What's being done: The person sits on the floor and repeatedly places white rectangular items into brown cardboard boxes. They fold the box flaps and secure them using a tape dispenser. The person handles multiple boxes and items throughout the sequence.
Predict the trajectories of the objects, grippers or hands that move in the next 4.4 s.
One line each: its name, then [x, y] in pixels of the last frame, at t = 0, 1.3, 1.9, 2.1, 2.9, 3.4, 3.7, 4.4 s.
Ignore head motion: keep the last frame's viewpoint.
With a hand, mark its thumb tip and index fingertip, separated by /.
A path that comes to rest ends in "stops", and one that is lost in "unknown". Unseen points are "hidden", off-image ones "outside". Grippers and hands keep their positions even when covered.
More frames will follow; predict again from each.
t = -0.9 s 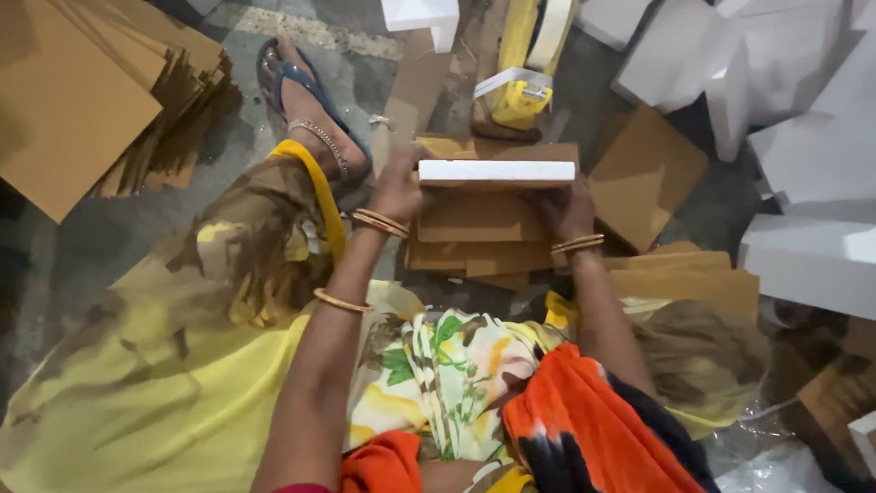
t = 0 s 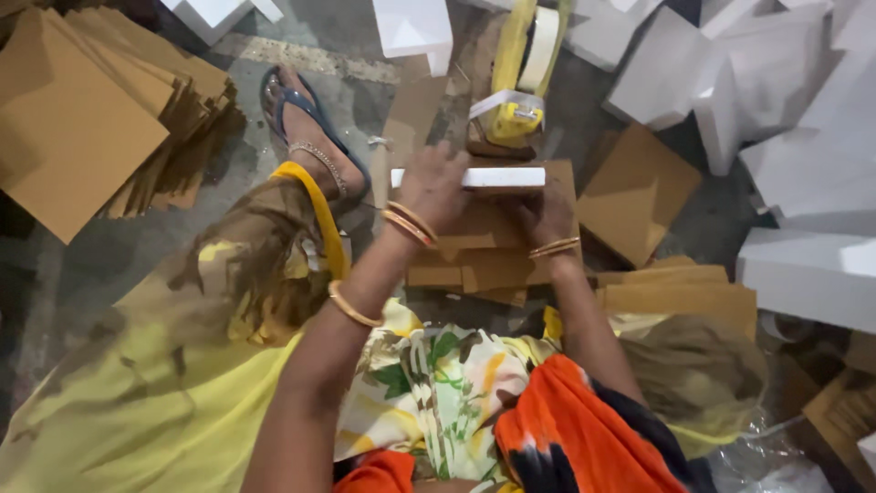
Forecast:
white and brown cardboard box: [472, 188] [472, 190] [472, 184] [471, 184] [477, 205] [483, 203] [498, 209] [524, 210]
left hand: [457, 184]/[458, 163] [468, 177]/[469, 169] [466, 181]/[469, 172] [467, 179]/[471, 170] [473, 194]/[481, 179] [472, 193]/[484, 174] [461, 189]/[472, 171] [447, 198]/[461, 169]
right hand: [507, 197]/[521, 174] [517, 204]/[520, 203] [547, 160]/[558, 136] [525, 140]/[537, 105] [528, 188]/[522, 168] [530, 201]/[525, 189] [556, 205]/[555, 188] [536, 101]/[530, 105]

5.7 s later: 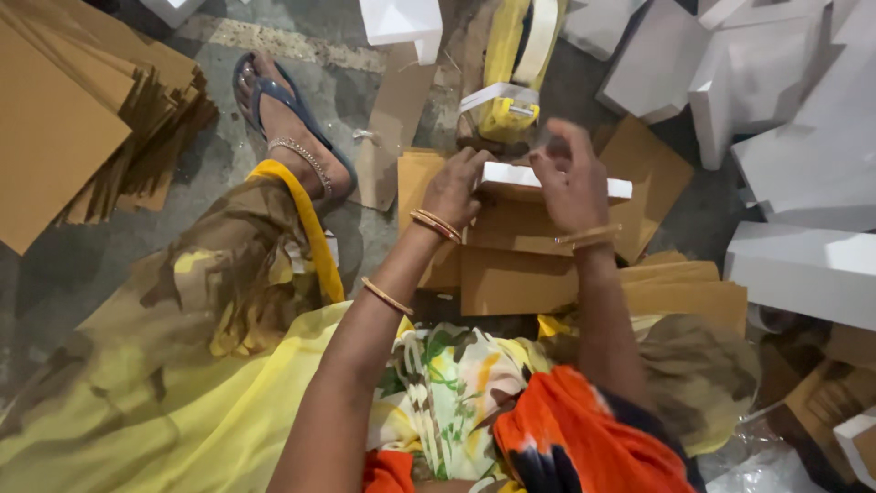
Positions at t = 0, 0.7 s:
white and brown cardboard box: [547, 200] [541, 223]
left hand: [476, 199]/[488, 162] [476, 225]/[473, 195]
right hand: [531, 160]/[547, 133] [496, 177]/[509, 128]

